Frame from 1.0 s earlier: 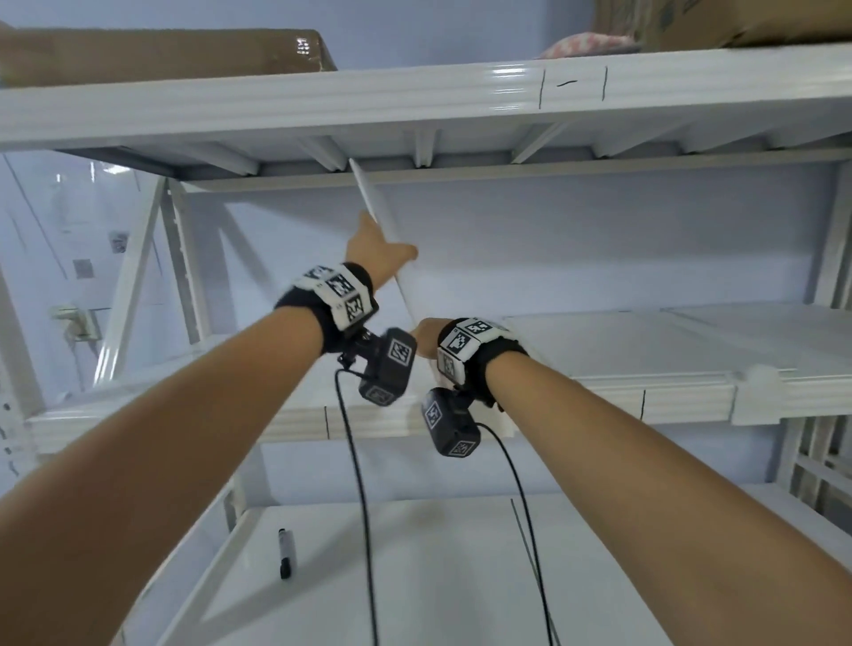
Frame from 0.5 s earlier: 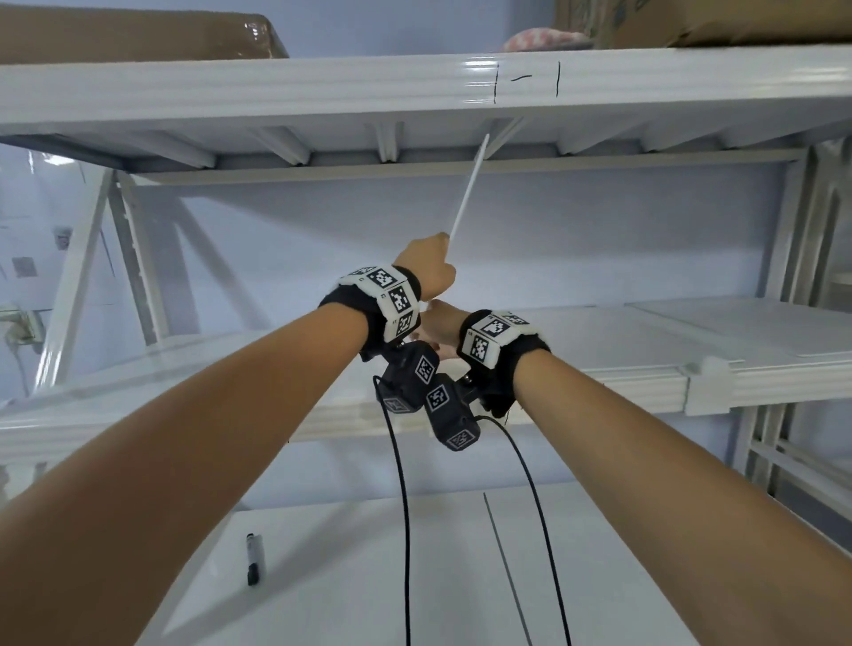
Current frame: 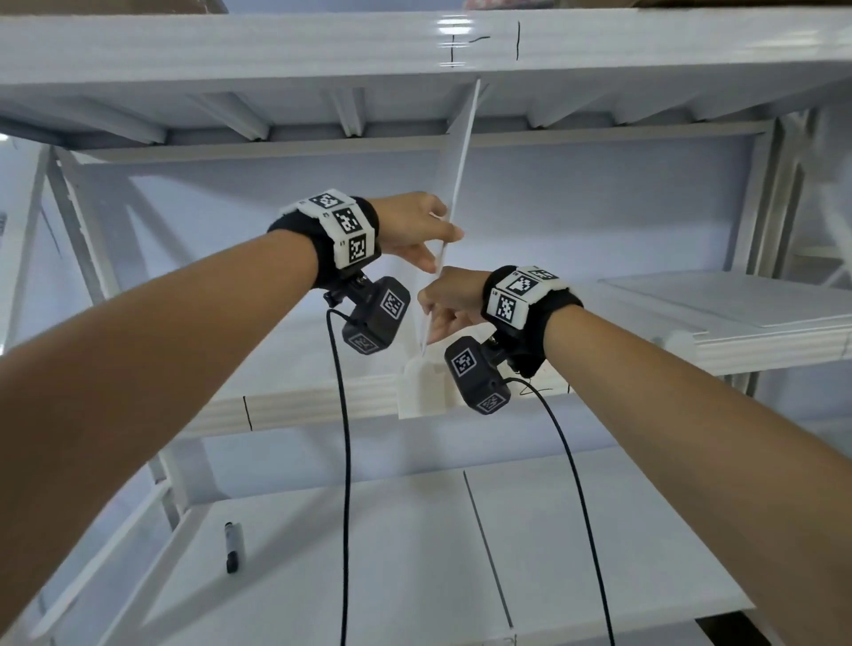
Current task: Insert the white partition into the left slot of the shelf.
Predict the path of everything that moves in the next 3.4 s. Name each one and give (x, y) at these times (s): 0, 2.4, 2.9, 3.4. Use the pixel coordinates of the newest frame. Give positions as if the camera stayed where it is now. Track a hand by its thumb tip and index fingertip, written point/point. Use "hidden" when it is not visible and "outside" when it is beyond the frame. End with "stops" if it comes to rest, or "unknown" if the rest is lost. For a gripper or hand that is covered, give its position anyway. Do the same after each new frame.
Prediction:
white partition panel: (450, 206) (383, 215) (395, 225) (412, 222)
left hand: (462, 232)/(444, 216) (423, 292)/(408, 277) unknown
right hand: (430, 309)/(430, 319) (410, 324)/(414, 335) (406, 320)/(406, 321) (413, 326)/(411, 317)

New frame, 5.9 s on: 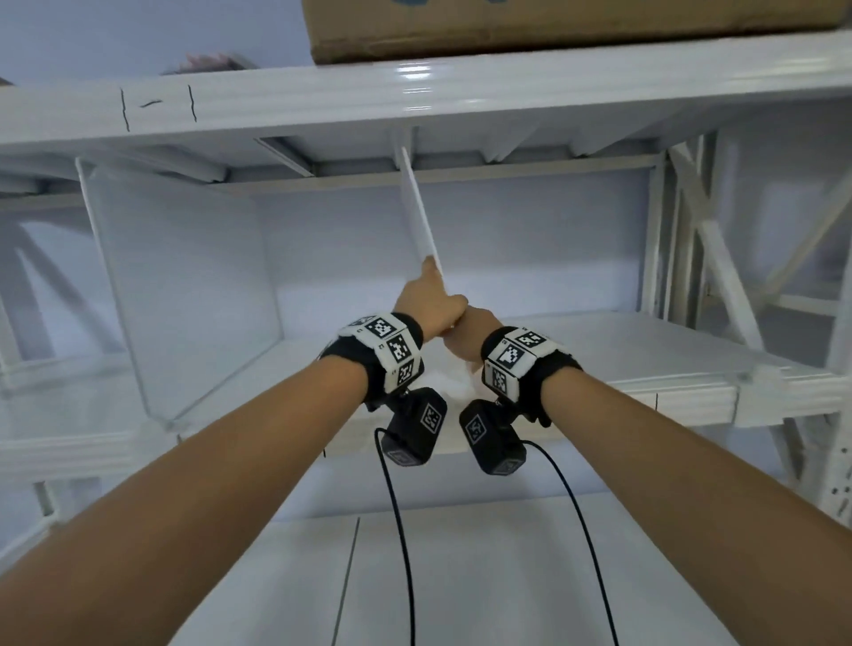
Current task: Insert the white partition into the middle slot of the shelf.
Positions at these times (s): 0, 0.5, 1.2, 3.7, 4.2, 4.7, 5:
white partition panel: (429, 253) (465, 243) (462, 249) (431, 249) (435, 255) (425, 249) (430, 255)
left hand: (457, 300)/(436, 264) (474, 274)/(461, 262) (477, 288)/(465, 289) (444, 289)/(446, 290) unknown
right hand: (454, 327)/(454, 330) (440, 315)/(440, 313) (450, 319)/(458, 314) (423, 348)/(422, 348) (428, 369)/(424, 359) (424, 366)/(440, 365) (533, 351)/(543, 342)

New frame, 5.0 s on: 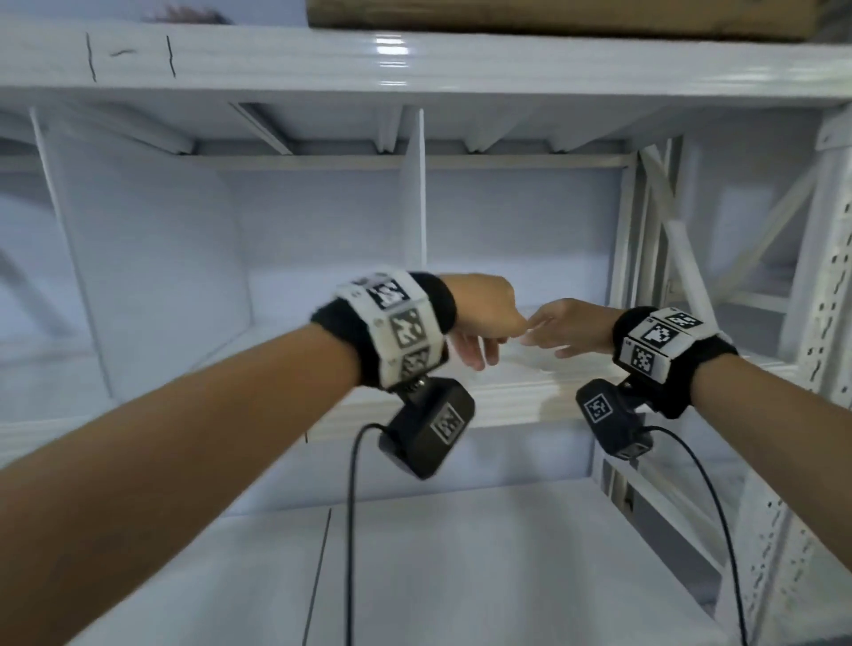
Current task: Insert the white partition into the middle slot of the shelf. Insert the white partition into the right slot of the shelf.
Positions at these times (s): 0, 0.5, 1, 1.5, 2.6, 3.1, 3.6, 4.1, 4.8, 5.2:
white partition panel: (586, 357) (616, 335) (625, 328) (653, 258) (738, 226) (744, 221) (740, 224) (735, 224) (705, 232) (682, 227)
left hand: (512, 330)/(498, 350) (559, 350)/(530, 352) (548, 325)/(529, 325) (660, 187)/(603, 202) (746, 262)/(709, 244) (759, 260)/(721, 249) (757, 262)/(721, 250) (753, 273)/(722, 261) (740, 276)/(701, 248) (737, 285)/(703, 264)
right hand: (518, 339)/(526, 331) (657, 349)/(648, 348) (661, 367)/(647, 355) (666, 315)/(672, 322) (706, 317)/(689, 304) (719, 314)/(703, 301) (720, 313)/(704, 303) (715, 314)/(698, 312) (709, 318)/(692, 317) (699, 327)/(682, 322)

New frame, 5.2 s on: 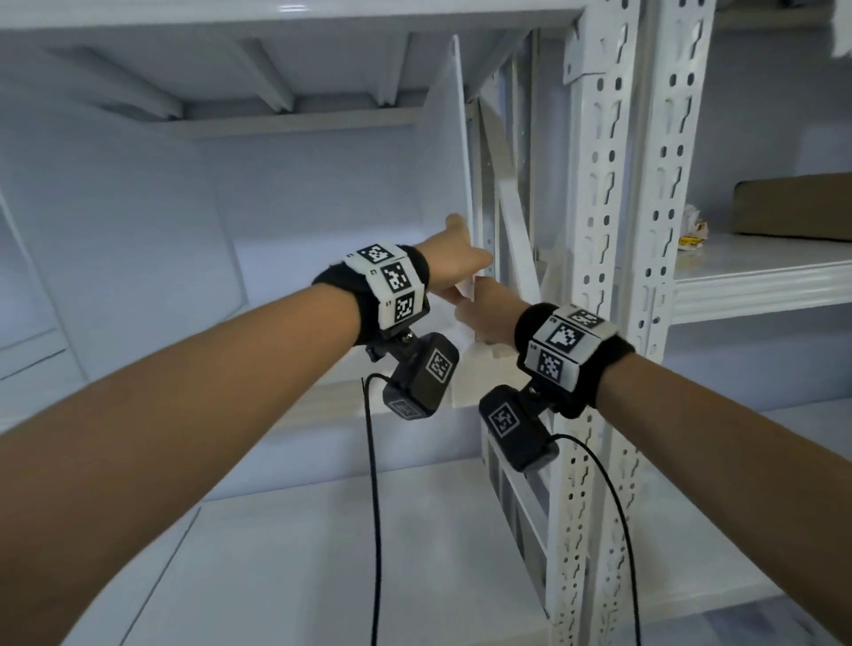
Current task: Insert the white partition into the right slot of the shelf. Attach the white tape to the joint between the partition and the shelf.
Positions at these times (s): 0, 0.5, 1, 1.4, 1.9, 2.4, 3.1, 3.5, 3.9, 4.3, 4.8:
white partition panel: outside outside outside outside outside outside outside outside outside (24, 241) (19, 262)
white partition panel: (449, 193) (460, 196) (464, 199) (456, 194) (447, 214) (421, 219) (421, 219) (421, 219) hidden hidden hidden
left hand: (483, 260)/(467, 236) (478, 174)/(471, 174) (476, 173)/(459, 166) (475, 178)/(463, 180) (424, 243)/(396, 238) (134, 403)/(157, 373) outside outside outside outside outside
right hand: (462, 310)/(460, 304) (470, 316)/(469, 314) (449, 310)/(455, 310) (456, 302)/(461, 314) (449, 327)/(467, 334) (297, 397)/(359, 363) outside outside outside outside outside

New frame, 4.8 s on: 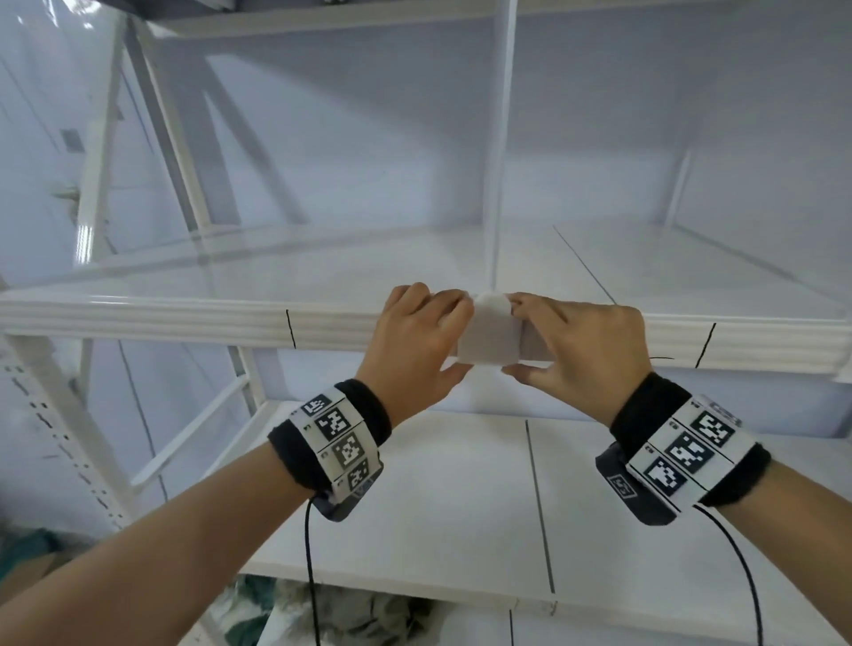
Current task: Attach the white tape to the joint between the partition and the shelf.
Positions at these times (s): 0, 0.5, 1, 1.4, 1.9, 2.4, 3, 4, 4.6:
white partition panel: (501, 147) (514, 137) (469, 155) (442, 163) (366, 175) (326, 182) (317, 201) (308, 152) (308, 152)
white partition holder clip: (489, 330) (490, 329) (439, 326) (399, 326) (322, 322) (275, 320) (267, 320) stops
left hand: (467, 359)/(460, 310) (461, 357)/(462, 314) (419, 348)/(417, 318) (381, 345)/(377, 315) (307, 345)/(299, 313) (263, 347)/(255, 315) (255, 352)/(249, 316) (235, 308)/(231, 274) (734, 366)/(687, 292)
right hand: (510, 379)/(521, 318) (508, 379)/(521, 312) (456, 375)/(471, 312) (411, 374)/(425, 312) (334, 365)/(344, 310) (286, 363)/(297, 309) (279, 370)/(293, 313) (381, 371)/(380, 303) outside

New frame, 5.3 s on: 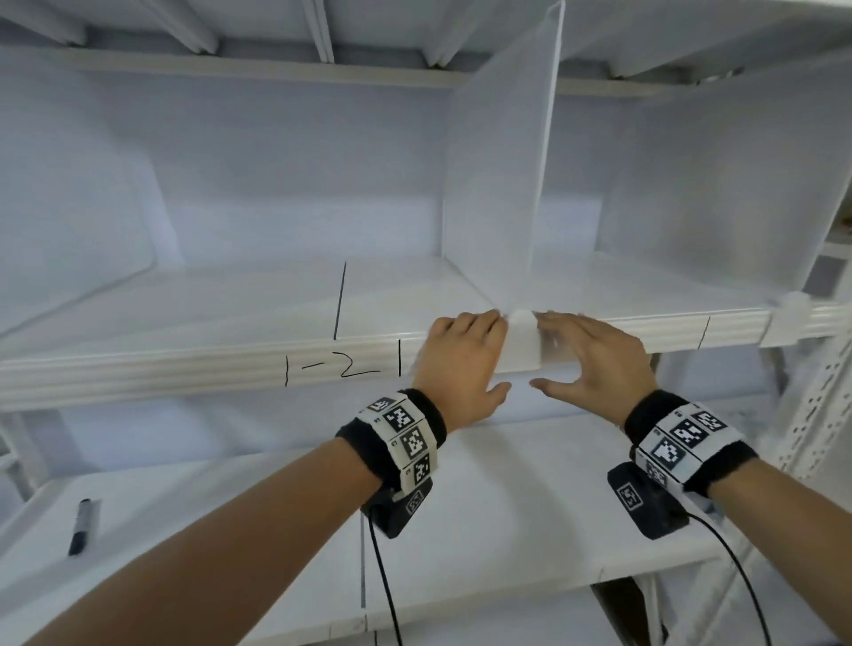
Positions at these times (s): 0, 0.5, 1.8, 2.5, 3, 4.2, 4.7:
white partition panel: (499, 173) (479, 185) (371, 211) (360, 226) (357, 223) (390, 183) (390, 183)
white partition holder clip: (520, 341) (516, 341) (386, 352) (374, 352) (370, 353) (394, 352) (394, 352)
left hand: (505, 389)/(496, 326) (500, 377)/(488, 334) (371, 379)/(361, 350) (358, 380)/(347, 352) (355, 384)/(343, 352) (607, 335)/(575, 296) (724, 347)/(689, 296)
right hand: (532, 387)/(539, 323) (526, 370)/(529, 324) (398, 386)/(405, 339) (382, 391)/(393, 342) (381, 396)/(390, 340) (643, 374)/(643, 305) (785, 351)/(796, 281)

